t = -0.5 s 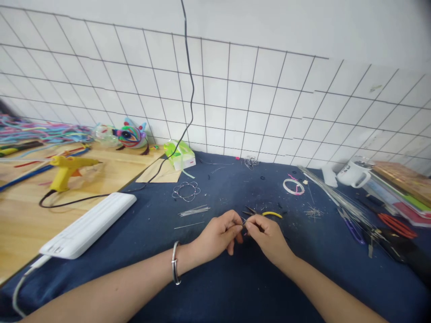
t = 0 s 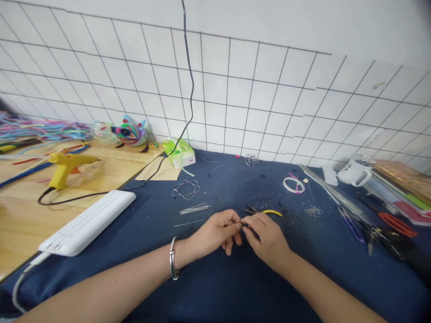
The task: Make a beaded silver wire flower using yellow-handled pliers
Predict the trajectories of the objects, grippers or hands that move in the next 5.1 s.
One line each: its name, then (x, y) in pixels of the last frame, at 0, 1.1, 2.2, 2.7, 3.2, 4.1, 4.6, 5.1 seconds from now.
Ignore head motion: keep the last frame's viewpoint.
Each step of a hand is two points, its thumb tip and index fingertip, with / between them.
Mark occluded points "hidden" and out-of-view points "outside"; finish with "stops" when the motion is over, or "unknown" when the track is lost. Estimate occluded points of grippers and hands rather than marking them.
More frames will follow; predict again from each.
silver wire loop with pink bead: (242, 225) (234, 243) (231, 251) (233, 244) (229, 239) (238, 251) (235, 241) (242, 238)
left hand: (243, 224)/(241, 228) (240, 226)/(241, 231) (242, 232)/(244, 234) (240, 223)/(240, 226) (242, 225)/(240, 228) (243, 237)/(244, 241) (239, 225)/(239, 229) (242, 226)/(241, 228)
right hand: (249, 228)/(242, 224) (246, 228)/(245, 227) (247, 220)/(240, 222) (240, 234)/(238, 240) (249, 228)/(241, 228) (253, 233)/(244, 228) (255, 223)/(250, 219) (256, 221)/(253, 217)

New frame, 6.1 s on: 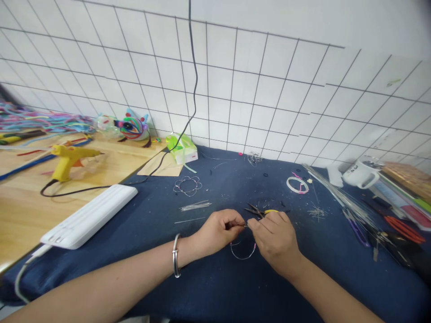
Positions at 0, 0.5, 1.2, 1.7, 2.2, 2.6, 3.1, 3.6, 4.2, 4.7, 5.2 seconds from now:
silver wire loop with pink bead: (243, 242) (246, 242) (239, 241) (237, 241) (238, 241) (236, 242) (235, 243) (241, 235) (241, 234) (240, 226) (234, 213)
left hand: (238, 228)/(243, 231) (246, 228)/(248, 229) (243, 228)/(244, 232) (243, 229)/(244, 233) (245, 230)/(246, 230) (244, 227)/(246, 231) (243, 229)/(244, 235) (248, 230)/(246, 234) (246, 230)/(246, 234) (241, 223)/(241, 229) (236, 209)/(237, 213)
right hand: (255, 228)/(248, 222) (257, 224)/(252, 223) (254, 228)/(246, 223) (253, 229)/(247, 232) (256, 229)/(249, 226) (253, 228)/(246, 225) (252, 229)/(246, 233) (254, 234)/(247, 229) (253, 232)/(246, 228) (253, 226)/(248, 218) (269, 226)/(263, 213)

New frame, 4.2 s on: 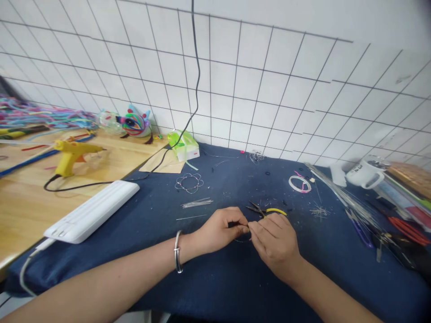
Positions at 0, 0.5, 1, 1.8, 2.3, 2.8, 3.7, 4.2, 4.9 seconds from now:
silver wire loop with pink bead: (242, 232) (242, 224) (236, 211) (232, 210) (224, 195) (218, 186) (231, 180) (231, 177) (231, 176)
yellow-handled pliers: (267, 212) (267, 212) (263, 215) (264, 218) (250, 199) (238, 187) (247, 180) (251, 179) (250, 183)
left hand: (248, 228)/(248, 233) (243, 221)/(243, 227) (238, 207)/(239, 211) (234, 202)/(236, 205) (224, 185)/(227, 190) (221, 179)/(223, 183) (235, 172)/(234, 178) stops
right hand: (255, 230)/(248, 226) (255, 224)/(250, 216) (271, 225)/(265, 211) (269, 223)/(261, 208) (254, 205)/(247, 191) (242, 192)/(236, 182) (248, 186)/(246, 176) (250, 183)/(247, 175) (250, 187)/(246, 176)

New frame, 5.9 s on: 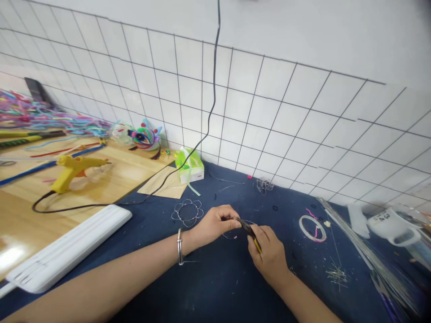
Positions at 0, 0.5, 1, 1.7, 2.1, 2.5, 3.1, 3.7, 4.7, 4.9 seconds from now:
silver wire loop with pink bead: (232, 230) (232, 224) (232, 224) (230, 227) (241, 243) (246, 260) (242, 262) (242, 262) (239, 254) (239, 257)
yellow-handled pliers: (255, 239) (253, 237) (253, 236) (255, 245) (264, 283) stops
left hand: (240, 224)/(239, 224) (239, 219)/(239, 223) (239, 219)/(238, 224) (234, 212)/(234, 217) (241, 225)/(242, 230) (246, 242)/(247, 245) (245, 244)/(246, 247) (244, 242)/(245, 245) (241, 237)/(242, 240) (242, 242)/(243, 244)
right hand: (253, 240)/(250, 226) (252, 238)/(250, 225) (251, 238)/(248, 227) (251, 242)/(254, 234) (256, 239)/(250, 238) (257, 249)/(251, 252) (253, 250)/(249, 252) (253, 246)/(246, 248) (256, 246)/(252, 248) (268, 244)/(261, 228)

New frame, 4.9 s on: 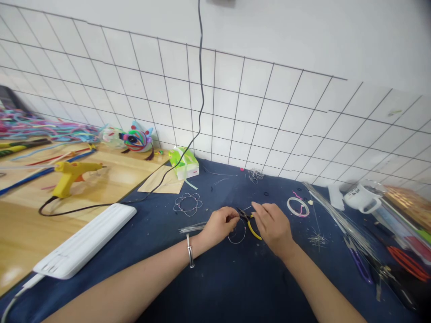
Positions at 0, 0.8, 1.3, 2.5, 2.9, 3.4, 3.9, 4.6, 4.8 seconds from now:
silver wire loop with pink bead: (236, 231) (239, 238) (238, 232) (229, 221) (229, 219) (225, 213) (226, 216) stops
yellow-handled pliers: (251, 223) (251, 223) (251, 223) (252, 220) (253, 214) (256, 209) (251, 211) stops
left hand: (238, 219)/(239, 221) (243, 222)/(243, 224) (241, 219)/(241, 221) (235, 208)/(238, 204) (233, 205)/(236, 200) (230, 204)/(233, 199) (232, 207)/(236, 202) stops
right hand: (258, 216)/(252, 204) (252, 217)/(248, 219) (247, 219)/(244, 222) (255, 227)/(254, 211) (252, 217)/(256, 214) (253, 217)/(257, 204) (255, 222)/(251, 209) stops

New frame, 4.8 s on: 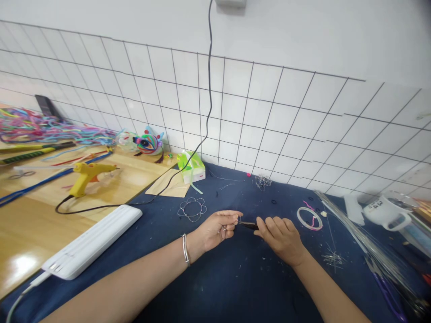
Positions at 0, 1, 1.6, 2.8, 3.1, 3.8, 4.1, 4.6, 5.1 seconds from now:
silver wire loop with pink bead: (230, 226) (231, 226) (230, 229) (233, 232) (234, 234) (232, 230) (234, 235) (238, 247) (238, 249)
left hand: (238, 219)/(242, 214) (239, 218)/(242, 215) (239, 215)/(241, 216) (237, 212)/(243, 212) (240, 216)/(242, 214) (235, 210)/(237, 210) (237, 213)/(240, 213) (243, 221)/(244, 224) (245, 226)/(247, 229)
right hand: (262, 234)/(257, 221) (260, 235)/(257, 223) (258, 237)/(255, 224) (260, 233)/(259, 223) (260, 232)/(259, 223) (259, 232)/(260, 222) (258, 232)/(259, 222) (244, 237)/(246, 233) (244, 234)/(245, 238)

